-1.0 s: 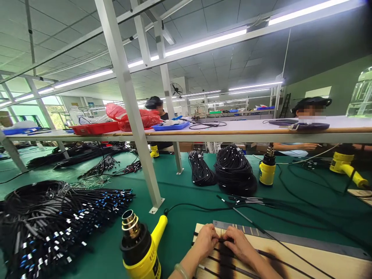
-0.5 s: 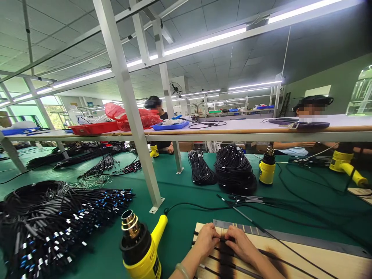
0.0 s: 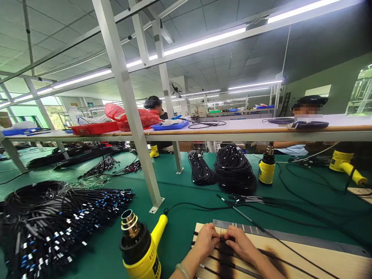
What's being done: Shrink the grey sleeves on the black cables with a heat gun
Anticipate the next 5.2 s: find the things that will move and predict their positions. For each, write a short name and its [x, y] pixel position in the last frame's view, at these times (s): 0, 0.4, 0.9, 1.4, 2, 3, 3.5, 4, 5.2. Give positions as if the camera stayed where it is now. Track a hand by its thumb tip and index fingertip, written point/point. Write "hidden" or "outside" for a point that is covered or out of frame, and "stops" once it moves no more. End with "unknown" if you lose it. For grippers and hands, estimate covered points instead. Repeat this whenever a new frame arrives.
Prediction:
left hand: [216, 241]/[216, 247] [217, 241]/[218, 247] [217, 241]/[219, 248] [217, 240]/[220, 247] [216, 241]/[219, 247] [216, 242]/[215, 248] [217, 242]/[221, 245] stops
right hand: [230, 243]/[226, 245] [246, 247]/[242, 246] [244, 245]/[242, 249] [242, 244]/[242, 249] [240, 244]/[237, 243] [229, 243]/[226, 245] [230, 244]/[226, 245] [234, 245]/[228, 244] [243, 244]/[240, 247]

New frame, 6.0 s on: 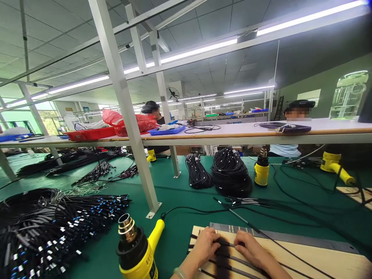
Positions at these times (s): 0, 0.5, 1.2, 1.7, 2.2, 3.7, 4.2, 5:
left hand: [219, 245]/[219, 246] [195, 238]/[194, 231] unknown
right hand: [239, 247]/[236, 249] [240, 249]/[237, 251] [241, 249]/[238, 251] [241, 250]/[238, 250] [241, 250]/[237, 250] [246, 231]/[244, 227] [246, 225]/[249, 229] [250, 231]/[252, 238]

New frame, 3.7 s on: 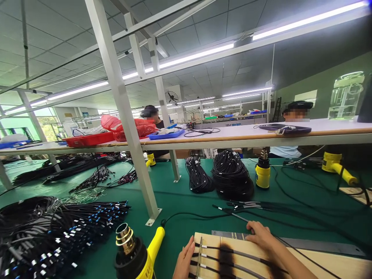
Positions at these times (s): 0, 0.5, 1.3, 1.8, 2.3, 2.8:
long steel ruler: [284, 242] [289, 242] [294, 247] [292, 247] [286, 243] [281, 242]
black cable with grey sleeve: [252, 257] [252, 257] [252, 257] [252, 257] [239, 251] [236, 250]
right hand: [250, 237]/[248, 232] [250, 230]/[253, 235] [254, 237]/[257, 244] [255, 240]/[254, 242] [246, 251]/[240, 252] [245, 250]/[241, 251]

